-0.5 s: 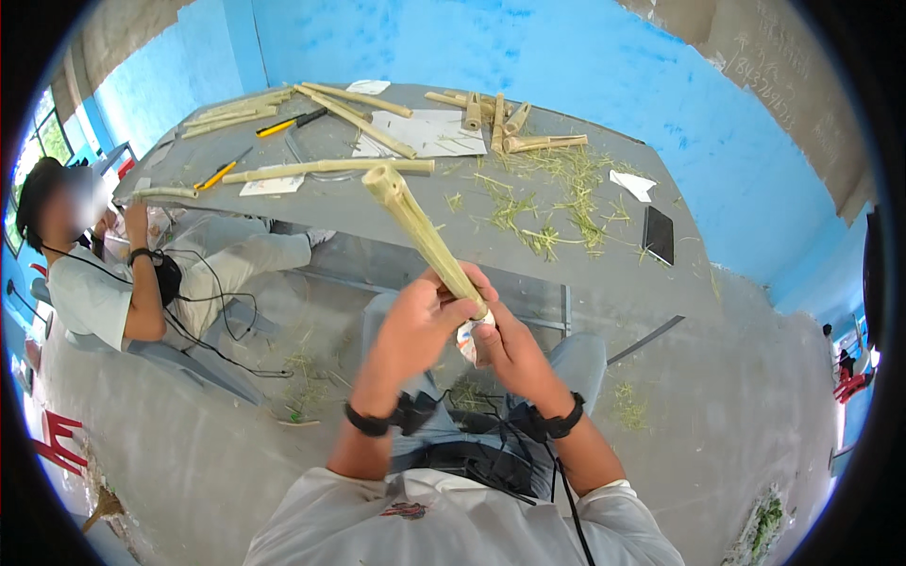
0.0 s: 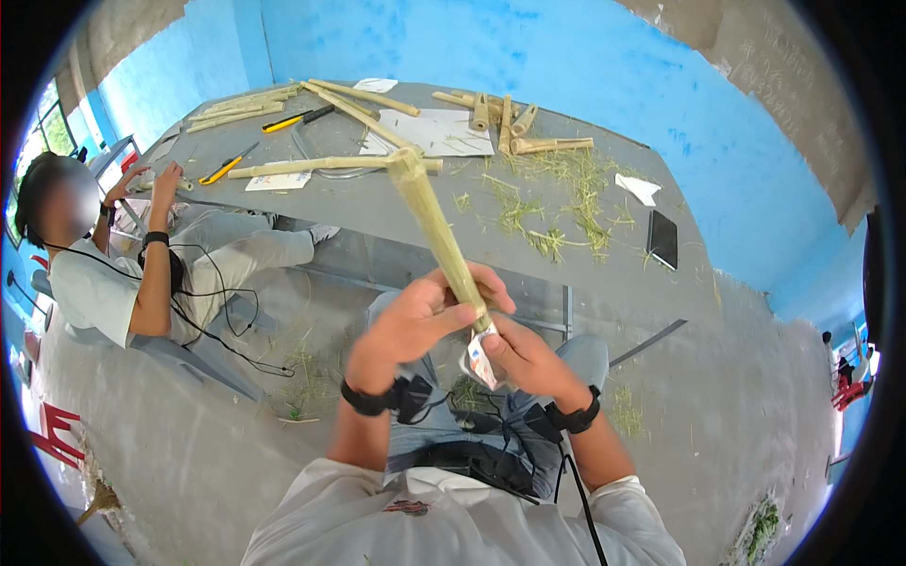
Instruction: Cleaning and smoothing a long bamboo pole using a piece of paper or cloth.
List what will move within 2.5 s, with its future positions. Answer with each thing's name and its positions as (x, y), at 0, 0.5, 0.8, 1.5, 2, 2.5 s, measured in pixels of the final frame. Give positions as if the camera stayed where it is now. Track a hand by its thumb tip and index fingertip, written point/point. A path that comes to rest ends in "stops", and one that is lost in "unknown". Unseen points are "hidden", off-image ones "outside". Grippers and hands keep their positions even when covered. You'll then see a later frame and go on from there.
long pale green bamboo pole: (442, 238) (428, 255) (427, 235) (422, 237) (393, 276) (361, 299)
folded white printed paper: (481, 359) (490, 384) (477, 340) (472, 317) (473, 363) (464, 390)
left hand: (481, 315)/(490, 299) (479, 318)/(490, 309) (476, 286)/(475, 278) (473, 285)/(466, 272) (463, 329)/(459, 315) (426, 352)/(430, 327)
right hand: (487, 331)/(477, 316) (485, 352)/(473, 348) (485, 321)/(480, 321) (478, 315)/(475, 312) (478, 336)/(468, 337) (458, 362)/(444, 361)

